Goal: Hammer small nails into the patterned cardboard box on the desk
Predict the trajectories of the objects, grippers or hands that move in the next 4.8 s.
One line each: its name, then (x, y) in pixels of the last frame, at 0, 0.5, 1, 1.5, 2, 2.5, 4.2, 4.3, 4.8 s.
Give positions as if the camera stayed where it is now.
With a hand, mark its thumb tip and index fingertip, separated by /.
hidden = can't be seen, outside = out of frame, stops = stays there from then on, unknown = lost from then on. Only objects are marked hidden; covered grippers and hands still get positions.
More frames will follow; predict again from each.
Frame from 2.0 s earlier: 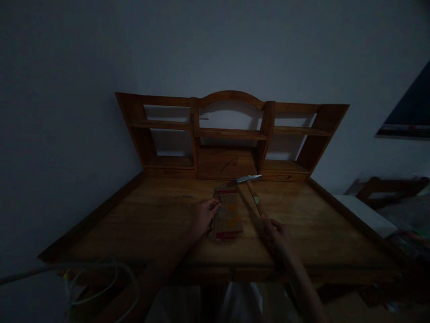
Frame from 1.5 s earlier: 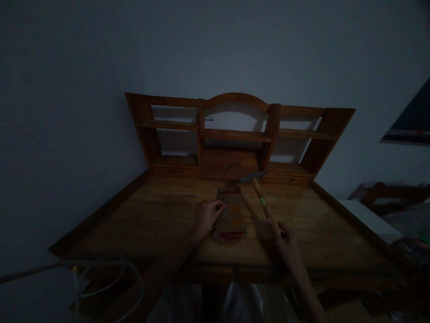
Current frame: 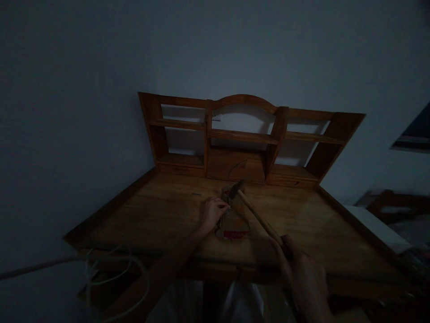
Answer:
wooden-handled hammer: (255, 213) (254, 210) (252, 209) (269, 204) stops
left hand: (229, 206)/(230, 207) (229, 206)/(229, 207) (229, 206)/(229, 207) (231, 206)/(235, 197) (228, 204)/(234, 195) (227, 204)/(232, 192) unknown
right hand: (277, 246)/(280, 241) (274, 241)/(279, 238) (272, 237)/(276, 236) (279, 224)/(281, 237) stops

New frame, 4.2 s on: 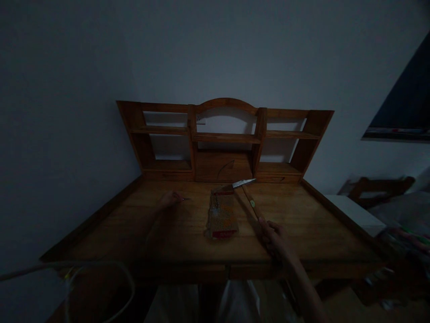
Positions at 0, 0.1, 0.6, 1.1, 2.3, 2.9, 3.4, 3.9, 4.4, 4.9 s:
wooden-handled hammer: (252, 203) (252, 203) (250, 202) (249, 203) (249, 202) (249, 203) (249, 203) (250, 207) (240, 216) (238, 218)
small metal nail: hidden hidden (194, 191) (203, 210) (217, 209) stops
right hand: (261, 220)/(265, 231) (262, 221)/(265, 231) (260, 221)/(264, 231) (259, 221)/(264, 231) (260, 221)/(263, 231) (259, 221)/(263, 232) (260, 221)/(263, 232) (263, 232)/(267, 235) (259, 243)/(264, 241) (259, 246)/(265, 241)

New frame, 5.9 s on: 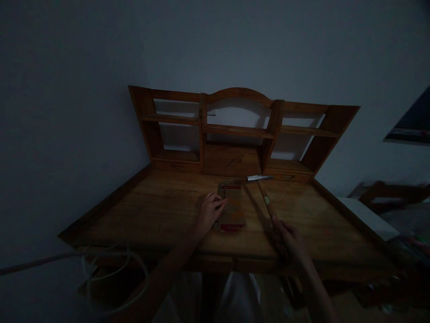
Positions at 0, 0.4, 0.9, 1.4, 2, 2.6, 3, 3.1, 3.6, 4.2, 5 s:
wooden-handled hammer: (266, 199) (262, 201) (261, 202) (260, 202) (259, 202) (259, 202) (259, 203) (260, 203) (264, 200) (257, 206) (255, 210)
small metal nail: (193, 190) (193, 190) (193, 190) (198, 193) (224, 202) (225, 203) (227, 206) stops
left hand: (226, 203)/(229, 200) (201, 186)/(199, 182) (196, 182)/(191, 188) (198, 193)/(197, 192) (225, 201)/(224, 201) (226, 204)/(226, 204) stops
right hand: (274, 219)/(276, 230) (272, 221)/(275, 231) (272, 221)/(273, 230) (272, 221)/(272, 231) (271, 221)/(274, 232) (270, 219)/(273, 231) (271, 220)/(272, 232) (271, 220)/(272, 231) (280, 232)/(282, 231) (279, 245)/(283, 239) (275, 245)/(281, 241)

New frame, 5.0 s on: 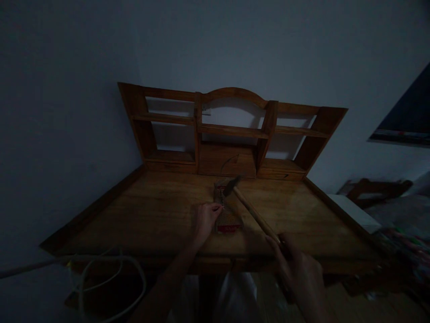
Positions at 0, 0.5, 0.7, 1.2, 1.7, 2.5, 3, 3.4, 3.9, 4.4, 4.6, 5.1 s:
wooden-handled hammer: (251, 210) (251, 205) (256, 204) (253, 206) (255, 204) (256, 193) (256, 193) (255, 193) (255, 200) (250, 204) (248, 202) (245, 194)
left hand: (223, 207)/(224, 207) (223, 207)/(223, 207) (222, 207)/(223, 208) (223, 207)/(223, 209) (224, 204)/(222, 193) (224, 199)/(228, 193) (220, 188)/(223, 181) (221, 190)/(222, 182) (218, 209)/(218, 206) (225, 206)/(220, 207) stops
right hand: (272, 243)/(277, 239) (273, 240)/(276, 238) (274, 236)/(278, 235) (273, 238)/(273, 240) (270, 229)/(269, 238) (271, 214)/(270, 223) (272, 213)/(270, 221) (270, 214)/(270, 222) (277, 228)/(280, 226) (272, 230)/(275, 229) (269, 227)/(272, 226) (267, 220)/(271, 221)

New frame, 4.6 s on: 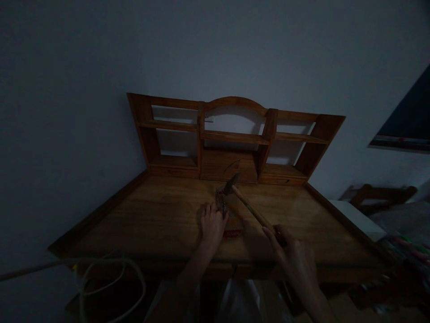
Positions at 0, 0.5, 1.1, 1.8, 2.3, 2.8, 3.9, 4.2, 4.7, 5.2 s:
wooden-handled hammer: (249, 207) (247, 200) (246, 194) (244, 187) (244, 187) (241, 202) (248, 212) (249, 212) (248, 215) (249, 219)
right hand: (270, 233)/(273, 232) (268, 225)/(272, 227) (263, 219)/(270, 219) (257, 205)/(263, 211) (258, 204)/(264, 212) (257, 217)/(263, 223) (266, 237)/(270, 238) (269, 239)/(274, 237) (268, 244)/(273, 240) (269, 249)/(276, 246)

